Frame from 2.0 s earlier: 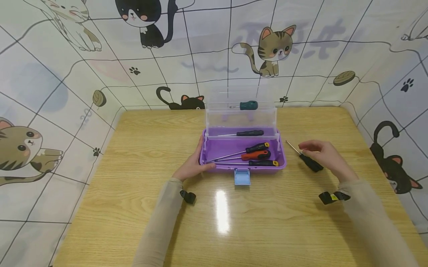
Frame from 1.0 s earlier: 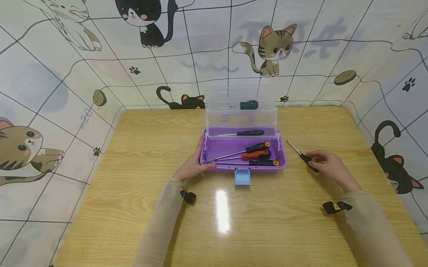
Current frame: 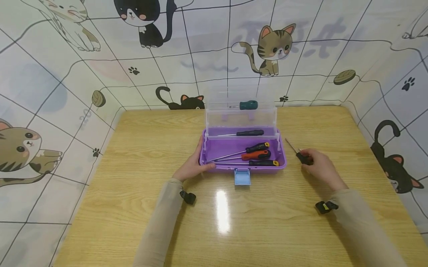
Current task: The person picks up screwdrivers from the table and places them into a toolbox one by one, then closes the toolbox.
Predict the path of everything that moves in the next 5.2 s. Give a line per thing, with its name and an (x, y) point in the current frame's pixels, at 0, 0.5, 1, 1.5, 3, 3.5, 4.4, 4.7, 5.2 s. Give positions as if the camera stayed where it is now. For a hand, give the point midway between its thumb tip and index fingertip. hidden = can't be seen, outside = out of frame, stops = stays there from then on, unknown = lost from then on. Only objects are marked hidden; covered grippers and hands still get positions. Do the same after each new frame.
black-handled screwdriver with longer shaft: (300, 155) (296, 155) (298, 151) (299, 146) (275, 125) (259, 121) (249, 124) (247, 119) (247, 119)
right hand: (304, 159) (304, 158) (306, 155) (308, 149) (285, 127) (269, 123) (267, 128) (282, 130) (306, 148)

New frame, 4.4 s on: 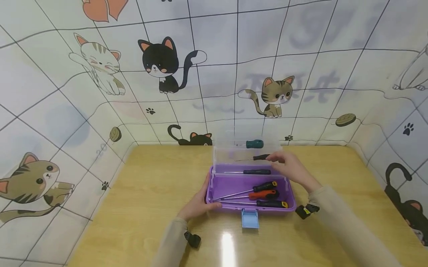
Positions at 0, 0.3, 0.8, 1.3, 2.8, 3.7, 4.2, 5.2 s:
small black-handled screwdriver: (317, 198) (317, 198) (317, 198) (319, 198) (303, 175) (265, 161) (257, 163) (257, 167)
right hand: (273, 162) (287, 165) (312, 183) (321, 200) (307, 175) (272, 163) (264, 164) (284, 157)

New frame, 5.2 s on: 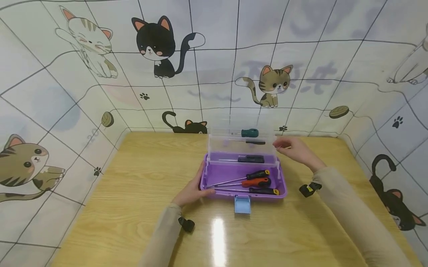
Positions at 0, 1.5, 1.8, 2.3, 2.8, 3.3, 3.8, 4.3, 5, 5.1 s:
right hand: (278, 147) (274, 138) (273, 140) (273, 141) (273, 140) (275, 136) (276, 135) (277, 132) (283, 133) (283, 133)

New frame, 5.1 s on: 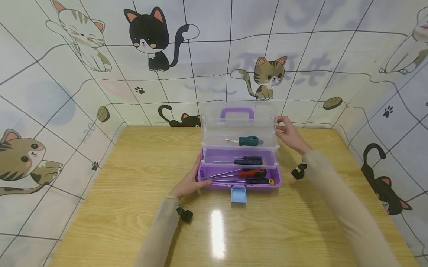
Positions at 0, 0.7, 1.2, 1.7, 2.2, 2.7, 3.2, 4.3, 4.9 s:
left hand: (208, 167) (208, 167) (208, 167) (208, 167) (206, 165) (205, 150) (208, 153) (207, 157) (206, 152)
right hand: (278, 125) (280, 127) (282, 131) (284, 139) (285, 148) (285, 154) (284, 155) (280, 165) (276, 192)

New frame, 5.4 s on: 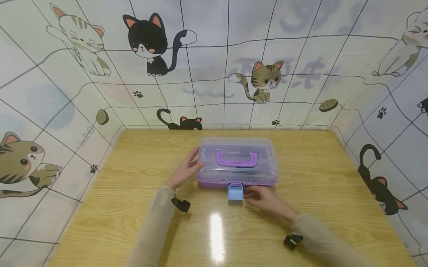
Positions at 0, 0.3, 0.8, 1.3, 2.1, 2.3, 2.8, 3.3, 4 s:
right hand: (248, 197) (246, 197) (245, 196) (247, 191) (244, 191) (244, 190) (242, 190) (242, 191) (239, 187)

